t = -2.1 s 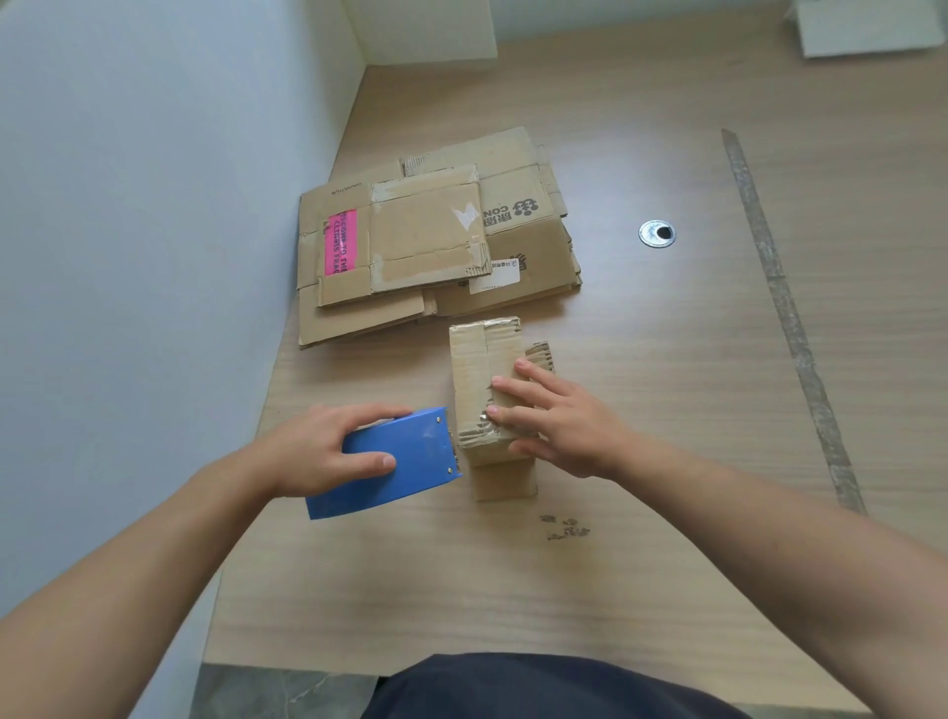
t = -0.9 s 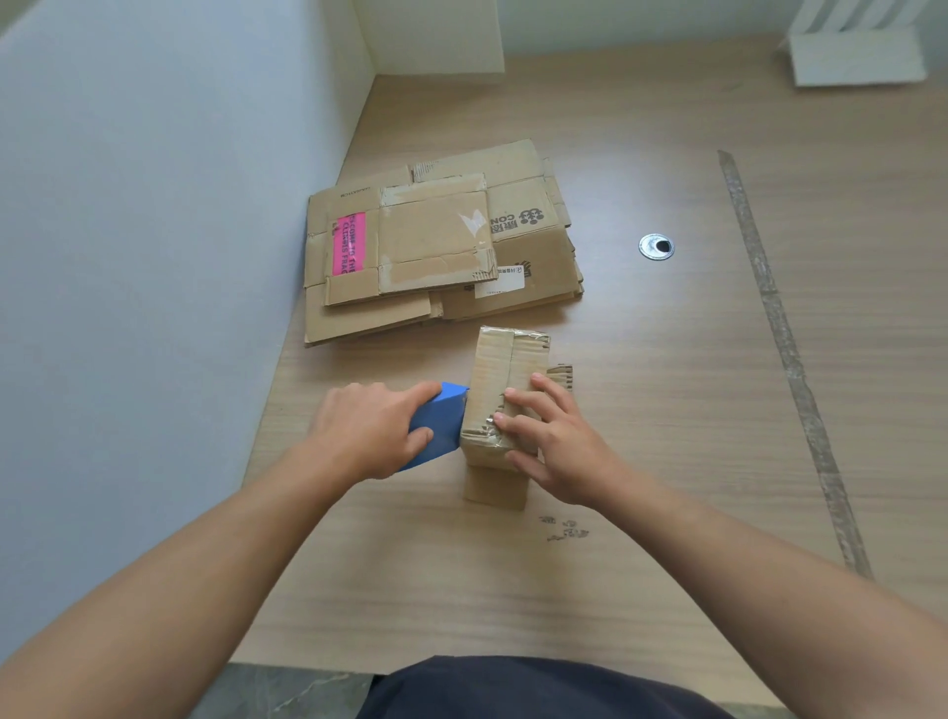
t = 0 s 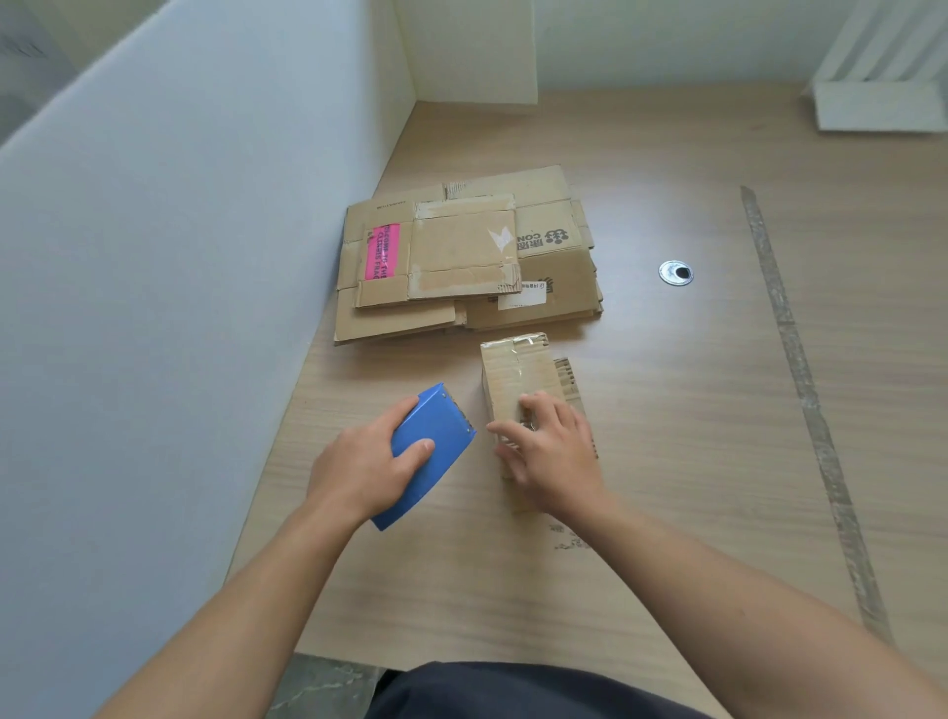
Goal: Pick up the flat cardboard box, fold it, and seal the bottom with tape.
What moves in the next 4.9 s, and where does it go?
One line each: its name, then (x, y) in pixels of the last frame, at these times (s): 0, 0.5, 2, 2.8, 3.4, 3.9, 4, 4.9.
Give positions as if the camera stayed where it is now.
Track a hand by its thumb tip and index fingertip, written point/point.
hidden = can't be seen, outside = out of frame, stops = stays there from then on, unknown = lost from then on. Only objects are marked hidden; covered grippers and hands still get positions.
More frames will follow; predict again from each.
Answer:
blue tape dispenser with yellow roll: (422, 458) (429, 442) (385, 451) (390, 468) stops
small cardboard box with white shipping label: (523, 403) (521, 405) (535, 434) (537, 452) (543, 449) (542, 461) (543, 460) (550, 459)
left hand: (421, 434)/(414, 391) (425, 420)/(419, 376) (400, 463)/(386, 411) (462, 437)/(437, 393) (498, 430)/(488, 441) (493, 417)/(486, 420) (489, 416)/(486, 428) (494, 465)/(486, 437)
right hand: (501, 447)/(496, 435) (502, 447)/(500, 424) (537, 448)/(568, 387) (567, 443)/(580, 384) (579, 440)/(609, 417) (583, 419)/(579, 421) (585, 418)/(583, 432) (600, 478)/(618, 439)

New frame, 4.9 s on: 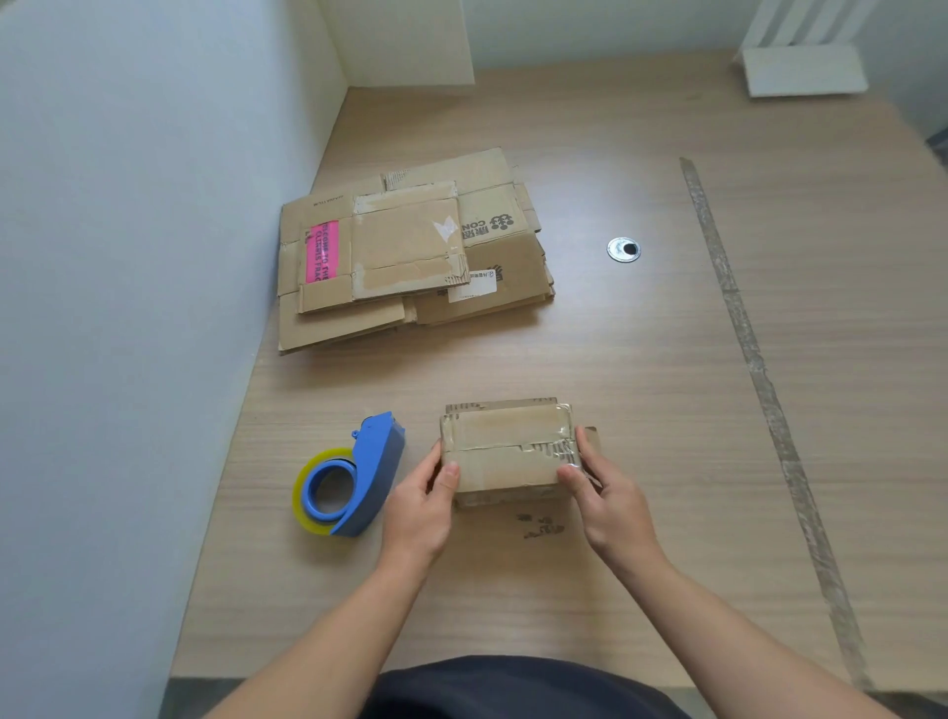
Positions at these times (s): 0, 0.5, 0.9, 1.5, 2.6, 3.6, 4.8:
small cardboard box with white shipping label: (510, 452) (501, 453) (503, 456) (538, 437) (530, 402) (513, 387) (525, 434)
left hand: (454, 465)/(444, 436) (462, 465)/(447, 459) (448, 446)/(453, 477) (515, 473)/(502, 414) (452, 372)/(460, 385) (460, 389)/(424, 369) (469, 468)/(464, 445)
right hand: (560, 466)/(576, 424) (542, 432)/(543, 423) (555, 434)/(536, 439) (595, 425)/(572, 436) (601, 374)/(598, 351) (573, 364)/(581, 333) (591, 440)/(592, 399)

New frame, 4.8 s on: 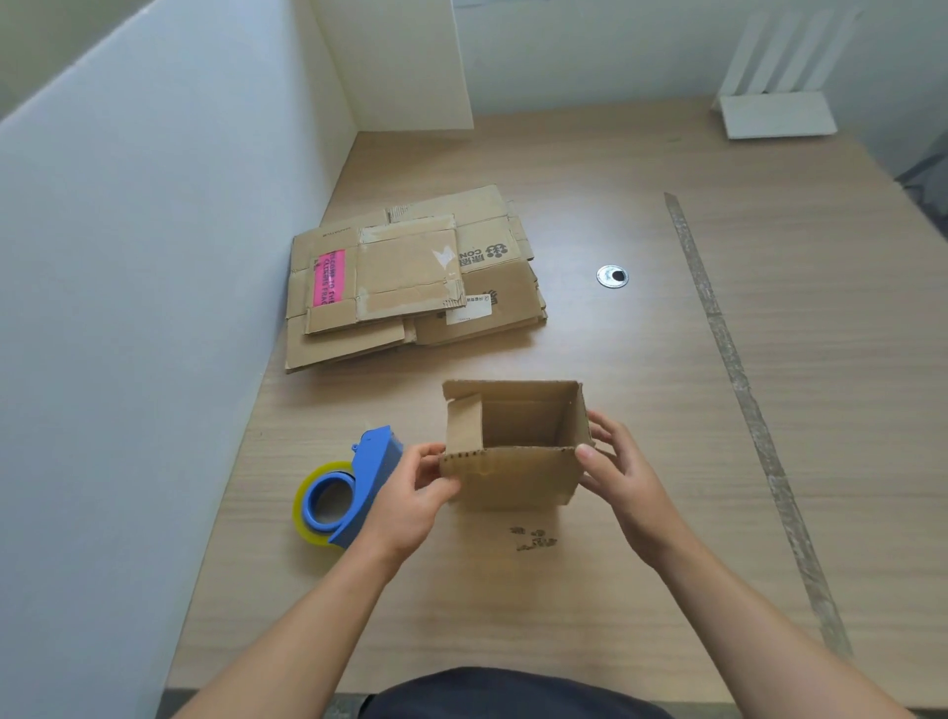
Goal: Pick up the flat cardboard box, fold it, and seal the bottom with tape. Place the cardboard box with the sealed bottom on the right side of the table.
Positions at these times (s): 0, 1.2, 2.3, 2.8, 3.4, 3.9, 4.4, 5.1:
small cardboard box with white shipping label: (514, 443) (496, 459) (491, 452) (491, 450) (496, 439) (559, 463) (827, 496) outside
left hand: (462, 476)/(457, 454) (445, 459)/(431, 428) (450, 487)/(415, 405) (448, 486)/(409, 417) (454, 469)/(448, 454) (506, 500)/(500, 482) (651, 528)/(635, 462) (928, 366)/(900, 320)
right hand: (575, 447)/(577, 409) (536, 487)/(562, 409) (534, 472)/(557, 398) (543, 463)/(571, 396) (529, 471)/(556, 416) (590, 506)/(636, 450) (889, 557)/outside outside

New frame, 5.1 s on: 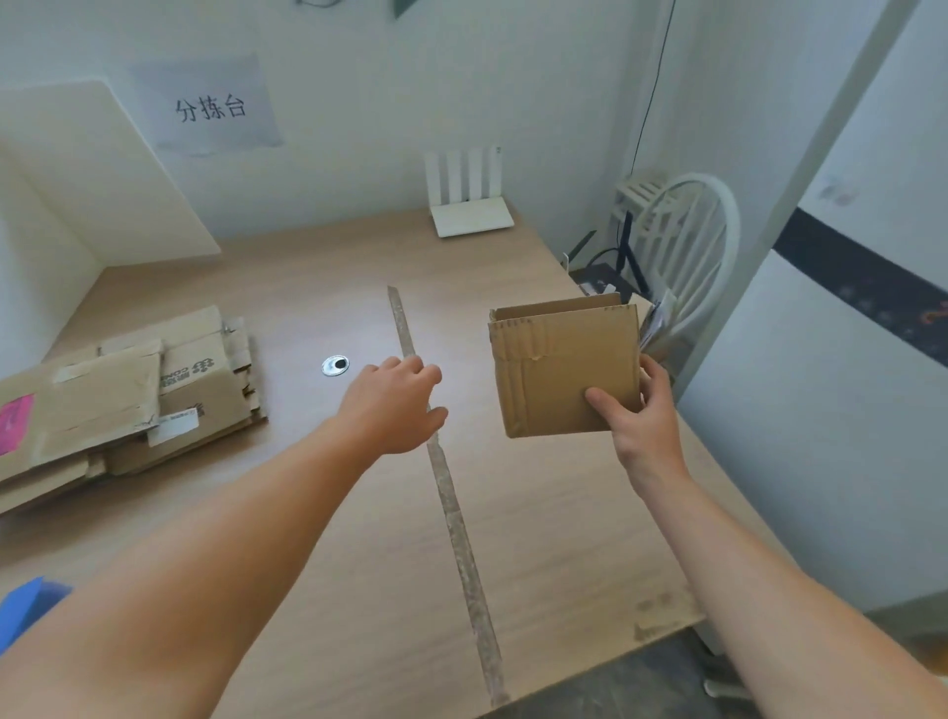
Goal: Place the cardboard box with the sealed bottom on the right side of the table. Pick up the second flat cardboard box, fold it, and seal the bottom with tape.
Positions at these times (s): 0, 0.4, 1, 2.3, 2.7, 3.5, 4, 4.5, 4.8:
small cardboard box with white shipping label: (567, 368) (569, 304) (554, 248) (532, 246) stops
cardboard box with pink label: (74, 403) (74, 403) (74, 403) (74, 403) (74, 403) (74, 403) (74, 403) (74, 403) (109, 414)
left hand: (444, 402)/(435, 372) (477, 317)/(468, 300) (501, 267)/(492, 255) (491, 267)/(480, 257) (451, 294)/(437, 287) (59, 565)/(40, 548) outside outside (18, 437)/(0, 431)
right hand: (589, 383)/(634, 351) (582, 307)/(617, 287) (565, 247)/(588, 235) (567, 258)/(580, 251) (494, 288)/(496, 289) (191, 489)/(215, 466) (109, 464)/(138, 453) (109, 391)/(140, 375) (124, 387)/(167, 370)

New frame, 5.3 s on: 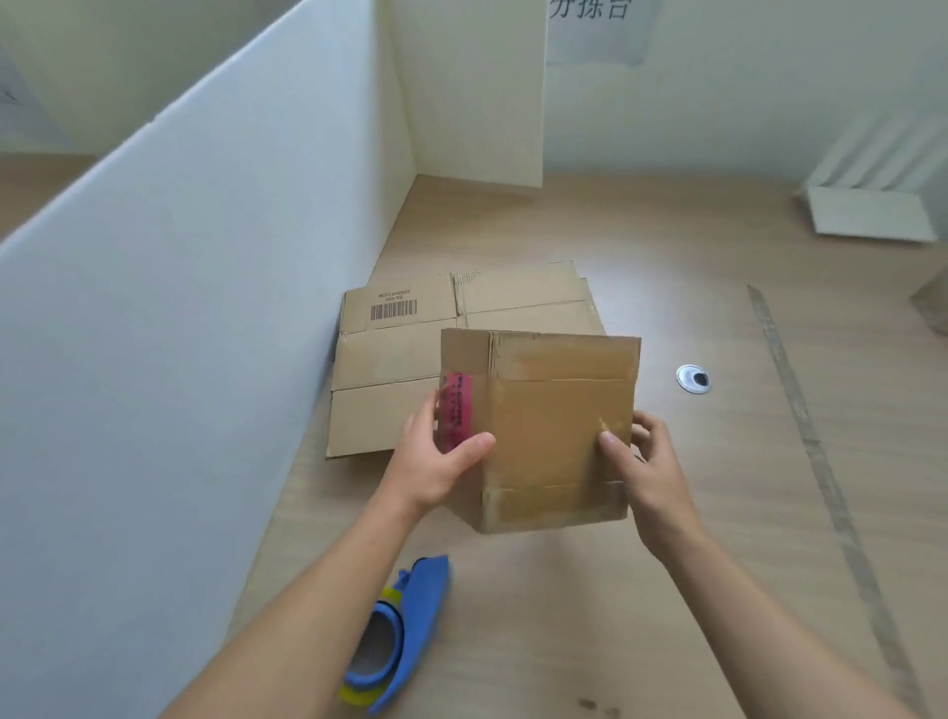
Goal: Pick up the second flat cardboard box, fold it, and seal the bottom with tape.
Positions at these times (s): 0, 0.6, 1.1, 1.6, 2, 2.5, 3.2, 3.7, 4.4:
blue tape dispenser with yellow roll: (394, 633) (394, 633) (394, 633) (394, 633) (394, 633) (394, 633) (394, 633) (394, 633) (408, 618)
cardboard box with pink label: (539, 430) (655, 657) (648, 650) (659, 647) (623, 608) (611, 585) (625, 647) (582, 636) (556, 657)
left hand: (495, 436)/(455, 391) outside/(584, 634) (630, 676)/(575, 597) (615, 638)/(610, 606) (582, 601)/(557, 563) (570, 582)/(546, 543) (575, 619)/(550, 576) (531, 611)/(511, 577) (416, 621)/(400, 570)
right hand: (598, 432)/(614, 414) outside/(762, 636) (735, 678)/(741, 632) (723, 650)/(734, 597) (689, 590)/(680, 540) (679, 566)/(664, 519) (676, 612)/(665, 561) (592, 654)/(588, 605) (570, 650)/(553, 584)

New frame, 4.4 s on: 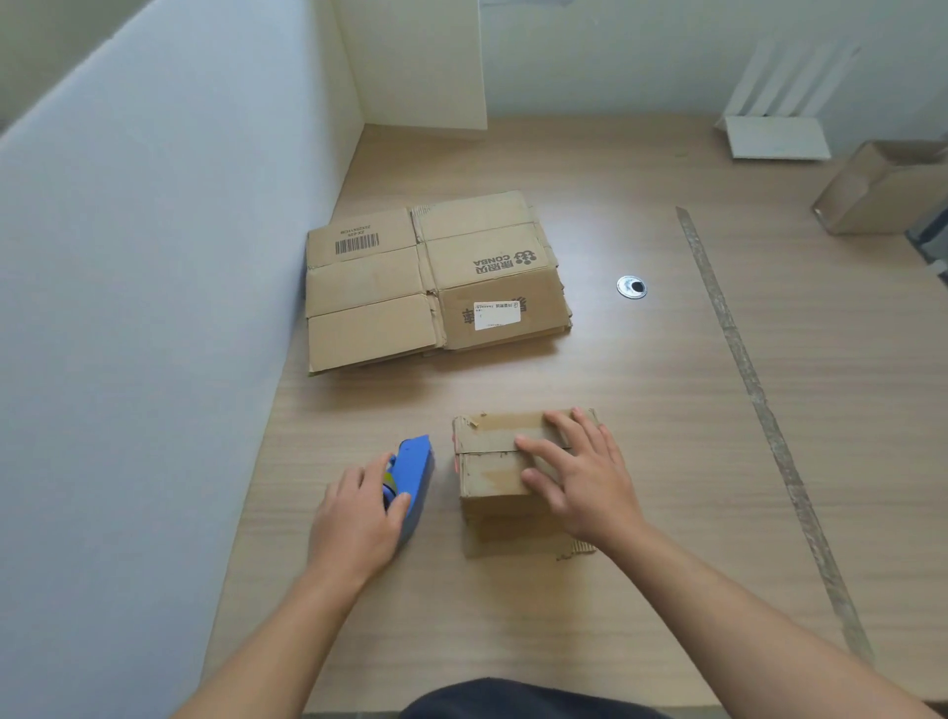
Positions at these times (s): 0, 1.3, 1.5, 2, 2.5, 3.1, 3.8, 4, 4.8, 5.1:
blue tape dispenser with yellow roll: (397, 489) (445, 441) (482, 449) (512, 446) (519, 445) (523, 444) (524, 444) (521, 445) (511, 449) (403, 442)
cardboard box with pink label: (518, 474) (525, 478) (546, 495) (577, 493) (577, 493) (577, 493) (577, 493) (577, 493) (561, 488) (547, 477)
left hand: (404, 483)/(385, 450) (433, 492)/(476, 442) (464, 490)/(512, 465) (501, 487)/(548, 449) (501, 488)/(568, 449) (511, 482)/(567, 445) (513, 481)/(560, 443) (511, 483)/(558, 444) (512, 470)/(547, 419) (419, 449)/(454, 403)
right hand: (529, 471)/(516, 439) (542, 441)/(539, 403) (550, 448)/(555, 393) (580, 440)/(579, 454) (630, 434)/(632, 447) (630, 431)/(633, 443) (605, 444)/(601, 454) (607, 442)/(618, 453) (592, 433)/(601, 451) (593, 433)/(599, 450)

